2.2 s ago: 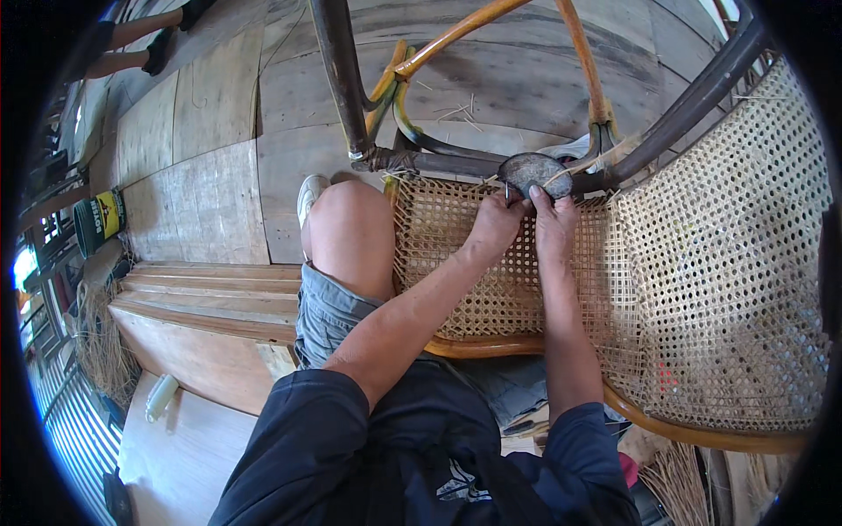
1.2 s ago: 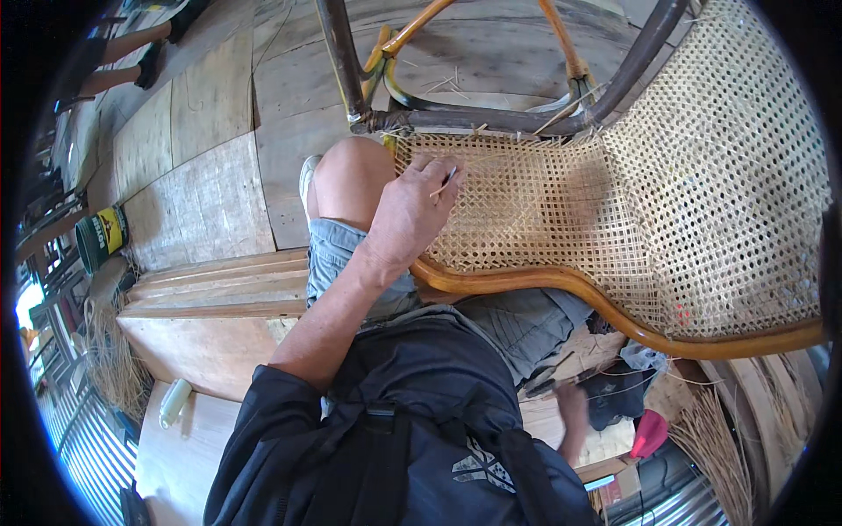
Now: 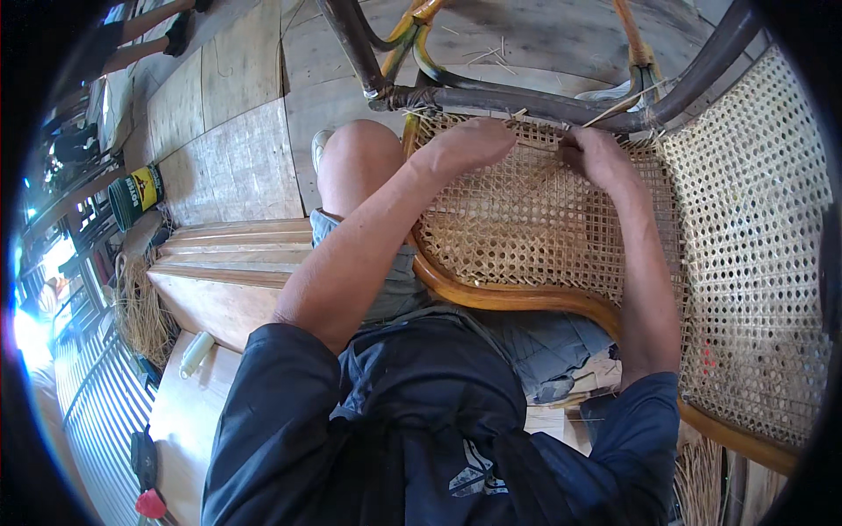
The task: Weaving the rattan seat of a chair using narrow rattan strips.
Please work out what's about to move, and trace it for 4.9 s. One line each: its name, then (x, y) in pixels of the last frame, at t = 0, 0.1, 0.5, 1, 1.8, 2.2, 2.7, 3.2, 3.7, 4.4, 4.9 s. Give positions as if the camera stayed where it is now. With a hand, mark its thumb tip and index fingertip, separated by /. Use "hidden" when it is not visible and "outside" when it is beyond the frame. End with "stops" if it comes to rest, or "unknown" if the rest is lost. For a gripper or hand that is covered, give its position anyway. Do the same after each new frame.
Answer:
small metal knife: hidden hidden hidden hidden hidden hidden hidden hidden (492, 164) (500, 191) (463, 250)
narrow rattan strip: (537, 147) (539, 147) (549, 153) (548, 152) (530, 158) (542, 156) (544, 161) (526, 160) (531, 155) (516, 171) hidden
left hand: (501, 145)/(504, 140) (501, 143)/(501, 143) (510, 142)/(505, 141) (527, 148)/(520, 142) (501, 151)/(499, 150) (516, 157)/(513, 155) (520, 159)/(517, 153) (483, 148)/(484, 145) (481, 162)/(470, 157) (486, 198)/(477, 201) (442, 252)/(432, 254)
right hand: (563, 148)/(566, 142) (566, 150)/(570, 146) (572, 158)/(575, 153) (564, 151)/(572, 148) (541, 151)/(549, 151) (549, 155)/(555, 154) (548, 157)/(551, 155) (548, 159)/(545, 143) (568, 155)/(575, 144) (563, 153)/(559, 139) (585, 131)/(582, 120)

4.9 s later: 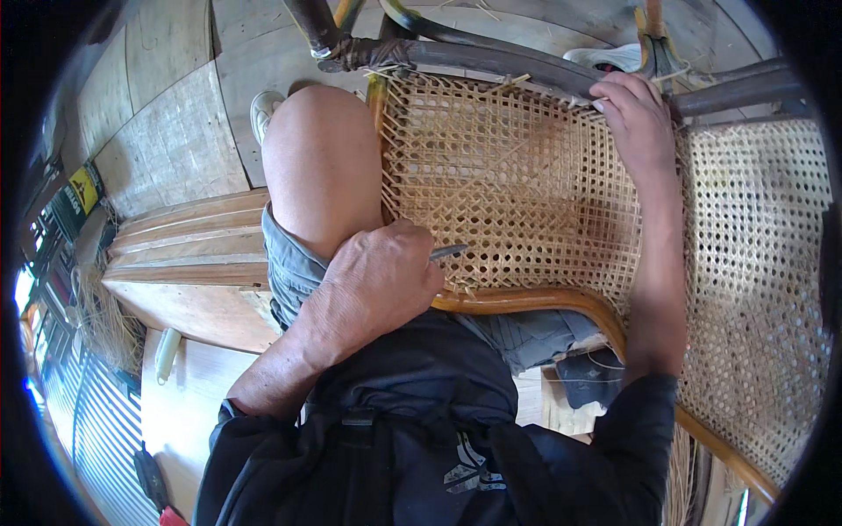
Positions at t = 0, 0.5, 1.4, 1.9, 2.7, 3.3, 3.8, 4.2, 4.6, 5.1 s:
rattan chair with woven cane seat: (687, 197) (695, 191) (652, 245) (645, 258) (649, 218) (667, 221) stops
small metal knife: (447, 251) (449, 256) hidden hidden (436, 315) (528, 126) (482, 137) hidden hidden hidden
narrow rattan strip: hidden hidden hidden hidden (488, 207) (576, 105) (510, 137) (520, 143) (530, 145) (512, 144)
left hand: (423, 257)/(410, 257) (425, 266)/(412, 262) outside outside (423, 327)/(424, 311) (523, 130)/(515, 149) (479, 141)/(476, 152) (474, 136)/(471, 129) (478, 146)/(471, 144) (503, 155)/(480, 143)
right hand: (591, 104)/(589, 91) (608, 98)/(615, 83) (512, 202)/(533, 172) (500, 190)/(524, 162) (513, 215)/(522, 191) (603, 88)/(592, 80) (533, 157)/(534, 147) (554, 155)/(553, 147) (550, 152)/(551, 148) (524, 145)/(532, 137)

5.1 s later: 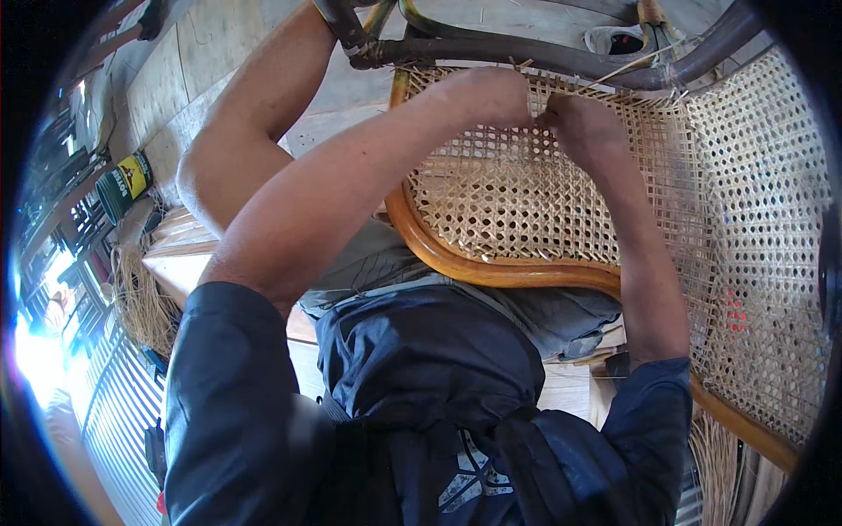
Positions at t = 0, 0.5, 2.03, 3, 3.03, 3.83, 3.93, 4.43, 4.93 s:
small metal knife: hidden hidden hidden (452, 142) (453, 139) (473, 121) (485, 143) stops
narrow rattan strip: (537, 121) (511, 126) (527, 129) (509, 140) (510, 139) (519, 141) (525, 143) (538, 131) (536, 132)
left hand: (526, 123)/(505, 117) (478, 110)/(460, 109) (505, 129)/(498, 124) (441, 145)/(437, 140) (444, 147)/(441, 141) (477, 148)/(471, 161) (481, 158)/(473, 169) stops
right hand: (546, 118)/(554, 114) (524, 114)/(532, 113) (533, 126)/(539, 121) (551, 117)/(560, 119) (550, 119)/(559, 120) (561, 119)/(572, 117) (561, 119)/(578, 120) stops

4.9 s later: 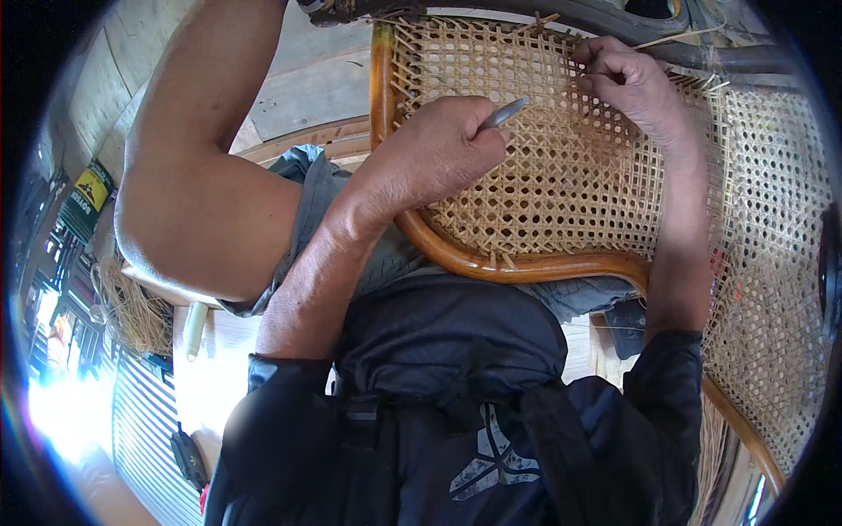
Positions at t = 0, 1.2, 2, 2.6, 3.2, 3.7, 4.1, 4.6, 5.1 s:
small metal knife: (503, 114) (412, 234) (392, 161) (551, 91) (539, 99) (533, 117) (412, 209) (482, 134) (542, 76)
narrow rattan strip: (553, 95) (430, 208) (495, 129) (587, 86) (612, 75) (604, 104) (471, 154) (527, 111) (587, 70)
left hand: (503, 136)/(481, 150) (410, 246)/(401, 244) (399, 169)/(390, 161) (543, 97)/(542, 80) (538, 109)/(524, 129) (531, 124)/(515, 134) (426, 209)/(435, 192) (417, 227)/(420, 208) (546, 92)/(549, 80)
right hand: (584, 80)/(602, 90) (568, 73)/(575, 64) (525, 133)/(513, 120) (626, 69)/(609, 62) (629, 61)/(624, 43) (634, 57)/(634, 47) (527, 127)/(508, 112) (474, 148)/(474, 140) (617, 82)/(621, 88)

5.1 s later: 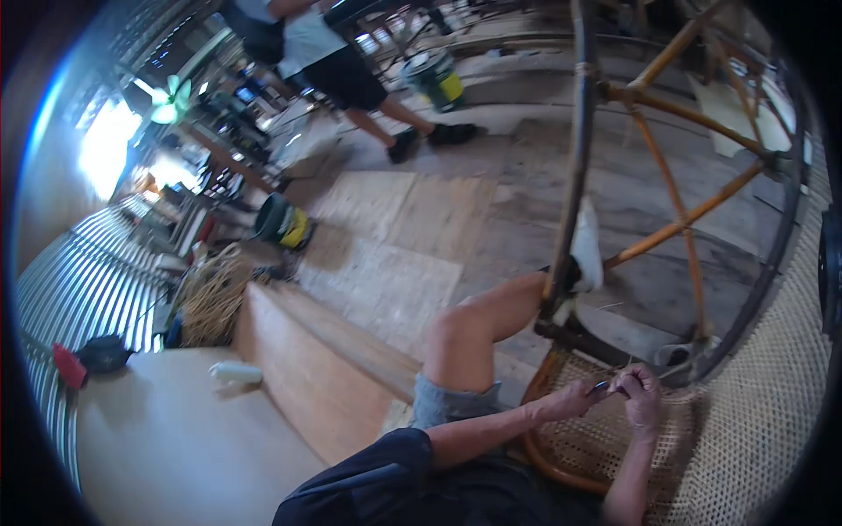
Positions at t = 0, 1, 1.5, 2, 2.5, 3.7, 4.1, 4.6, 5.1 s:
small metal knife: (599, 387) (579, 405) (524, 433) hidden hidden hidden hidden hidden hidden
narrow rattan strip: (616, 379) (612, 388) (576, 414) (605, 392) (596, 369) (601, 407) (587, 405) (563, 400) (525, 405)
left hand: (598, 392)/(601, 391) (584, 413)/(579, 419) (523, 434)/(532, 429) (563, 378)/(564, 381) (593, 393)/(589, 403) (583, 399)/(580, 398) (578, 399)/(573, 395) (538, 391)/(526, 385) (487, 402)/(473, 400)
right hand: (623, 375)/(624, 378) (636, 367)/(629, 366) (618, 377)/(615, 376) (621, 362)/(614, 367) (610, 388)/(605, 393) (603, 406)/(606, 406) (596, 402)/(603, 403) (597, 404)/(606, 393) (594, 401)/(603, 393)

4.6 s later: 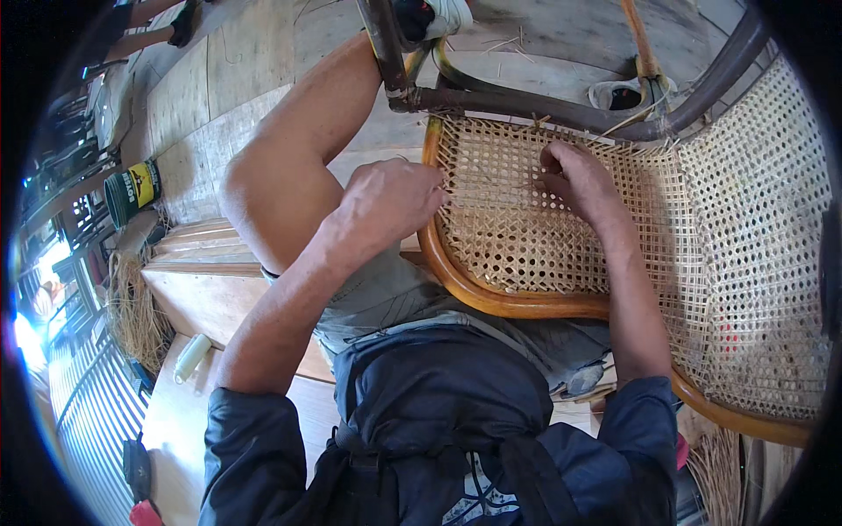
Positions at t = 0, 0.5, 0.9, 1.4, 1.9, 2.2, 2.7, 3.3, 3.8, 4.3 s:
small metal knife: hidden hidden hidden (474, 188) (515, 184) (517, 181) (520, 180) (630, 174) (612, 190) (618, 178)
narrow rattan strip: (489, 192) (426, 231) (415, 251) (506, 195) hidden hidden hidden hidden hidden hidden
left hand: (441, 195)/(421, 192) (365, 255)/(347, 260) (368, 273)/(349, 280) (464, 197)/(453, 184) (504, 194)/(491, 194) (507, 194)/(493, 189) (512, 192)/(495, 188) (542, 175)/(521, 169) (531, 172)/(521, 169) (530, 169)/(525, 158)
right hand: (544, 182)/(552, 165) (538, 178)/(547, 163) (477, 200)/(479, 184) (541, 182)/(533, 175) (543, 183)/(534, 174) (554, 178)/(543, 177) (550, 169)/(540, 164) (626, 192)/(610, 201) (614, 204)/(605, 211) (619, 186)/(612, 178)

